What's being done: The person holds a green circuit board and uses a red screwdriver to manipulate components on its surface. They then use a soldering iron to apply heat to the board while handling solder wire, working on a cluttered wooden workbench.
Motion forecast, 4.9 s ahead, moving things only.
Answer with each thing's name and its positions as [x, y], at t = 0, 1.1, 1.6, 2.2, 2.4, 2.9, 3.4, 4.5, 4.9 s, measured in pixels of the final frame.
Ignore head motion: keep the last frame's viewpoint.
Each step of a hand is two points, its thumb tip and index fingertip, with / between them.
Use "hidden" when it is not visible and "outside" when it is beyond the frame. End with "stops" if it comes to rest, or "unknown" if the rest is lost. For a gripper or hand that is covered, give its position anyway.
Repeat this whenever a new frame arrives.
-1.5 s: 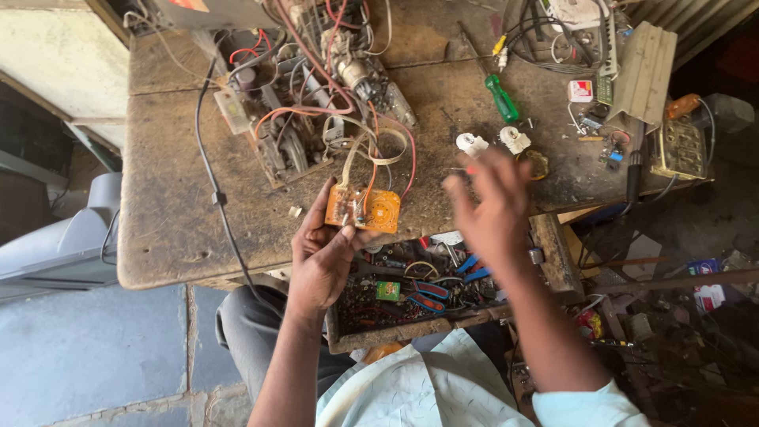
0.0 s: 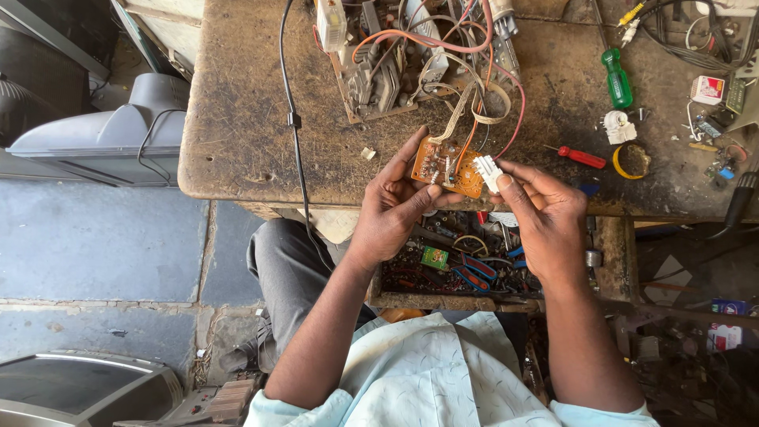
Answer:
white plastic CRT socket: [489, 172] [477, 178] [477, 179] [472, 179] [471, 180] [470, 180] [470, 179] [476, 185] [472, 180]
left hand: [436, 187]/[423, 127] [436, 188]/[424, 128] [439, 190]/[427, 128] [437, 189]/[426, 128] [434, 187]/[425, 126] [429, 180]/[423, 124] [447, 186]/[421, 124] [445, 173]/[417, 135] [417, 170]/[411, 136]
right hand: [501, 181]/[498, 162] [482, 195]/[491, 170] [477, 197]/[488, 170] [473, 198]/[482, 171] [468, 200]/[482, 168] [490, 189]/[489, 162] [482, 187]/[483, 164] [474, 214]/[496, 172] [470, 204]/[484, 173]

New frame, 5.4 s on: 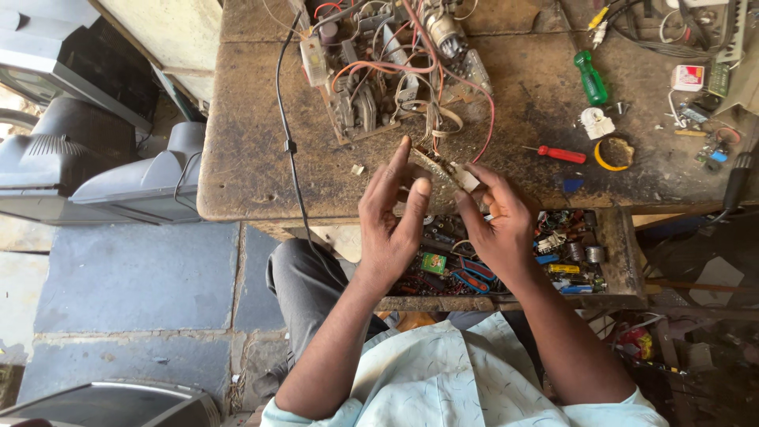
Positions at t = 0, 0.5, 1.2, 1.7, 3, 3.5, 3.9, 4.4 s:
small green and orange circuit board: [439, 167] [442, 167] [481, 158] [482, 159] [488, 160] [488, 155] [493, 153] [496, 152]
left hand: [426, 184]/[404, 136] [441, 175]/[425, 134] [463, 166]/[468, 144] [465, 165]/[467, 149] [460, 170]/[458, 141] [460, 166]/[456, 139] [465, 182]/[459, 129] [464, 176]/[471, 157]
right hand: [459, 195]/[467, 166] [468, 192]/[467, 167] [489, 185]/[474, 169] [476, 187]/[473, 175] [480, 183]/[476, 168] [487, 182]/[474, 172] stops

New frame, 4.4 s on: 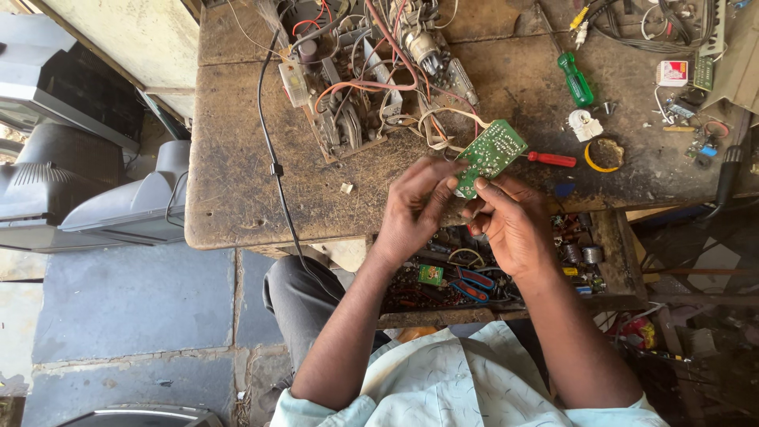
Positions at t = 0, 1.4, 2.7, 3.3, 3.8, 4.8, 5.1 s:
small green and orange circuit board: [489, 157] [474, 162] stops
small red screwdriver: [547, 158] [549, 150] [642, 153] [630, 154] [634, 146] [662, 153] [555, 199]
left hand: [458, 183]/[463, 164] [466, 195]/[463, 165] [464, 194]/[461, 160] [464, 194]/[463, 160] [465, 196]/[462, 162] [461, 197]/[458, 162] [468, 198]/[460, 164]
right hand: [485, 184]/[472, 178] [565, 160]/[572, 154] [640, 162]/[654, 146] [633, 173]/[641, 144] [639, 160]/[643, 125] [666, 161]/[682, 150] [560, 208]/[575, 196]

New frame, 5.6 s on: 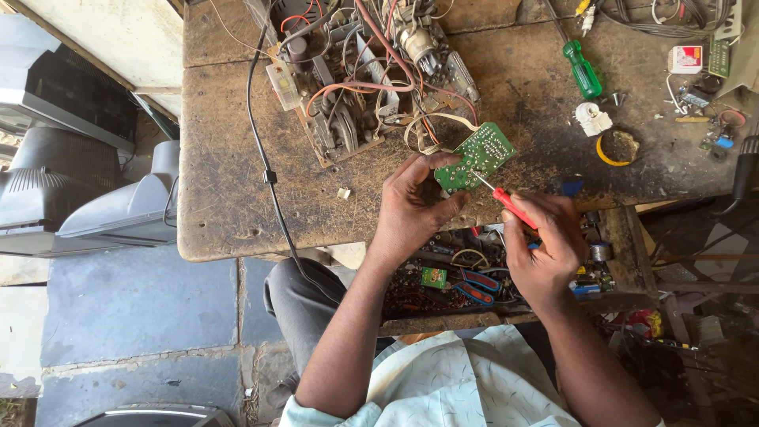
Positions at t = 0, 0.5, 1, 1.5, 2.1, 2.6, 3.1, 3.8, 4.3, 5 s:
small red screwdriver: [508, 202] [526, 203] [565, 189] [524, 179] [522, 181] [518, 195] [499, 196] [497, 198] stops
left hand: [467, 195]/[460, 159] [468, 196]/[461, 161] [469, 196]/[462, 165] [460, 189]/[456, 175] [460, 185]/[447, 179] [457, 182]/[430, 152] stops
right hand: [511, 208]/[517, 196] [528, 211]/[536, 196] [522, 194]/[545, 165] [483, 179]/[491, 160] [483, 181]/[495, 160] [514, 197]/[522, 178] [494, 194]/[498, 182] [493, 195]/[494, 186] [485, 198]/[488, 186] [486, 196]/[490, 179]

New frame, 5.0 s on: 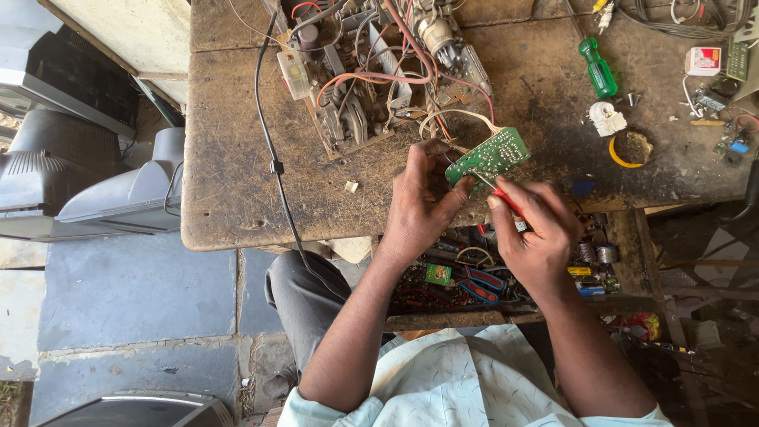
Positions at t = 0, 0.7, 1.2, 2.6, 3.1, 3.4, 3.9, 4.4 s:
small red screwdriver: [503, 196] [697, 178] [672, 150] [696, 155] [528, 200] [506, 200] [503, 204] [496, 204]
left hand: [470, 180]/[447, 147] [467, 176]/[470, 153] [475, 182]/[474, 151] [482, 200]/[478, 145] [475, 207]/[473, 145] stops
right hand: [497, 195]/[502, 178] [675, 170]/[693, 164] [666, 156]/[699, 135] [686, 154]/[718, 153] [524, 208]/[535, 194] [504, 204]/[514, 192] [499, 206]/[510, 197] [495, 210]/[502, 203]

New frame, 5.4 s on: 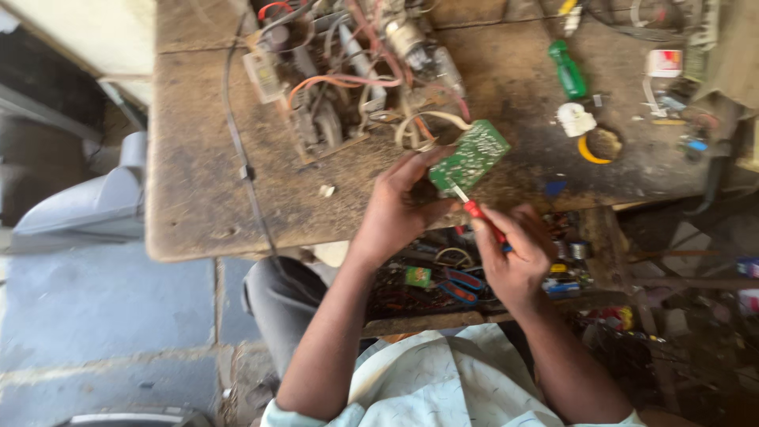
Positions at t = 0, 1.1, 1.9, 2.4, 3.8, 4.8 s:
small red screwdriver: [477, 212] [637, 133] [629, 134] [625, 136] [509, 213] [496, 217]
right hand: [479, 214]/[483, 205] [627, 139]/[653, 125] [621, 143]/[641, 128] [617, 144]/[637, 132] [506, 219]/[516, 206] [492, 223]/[505, 209]

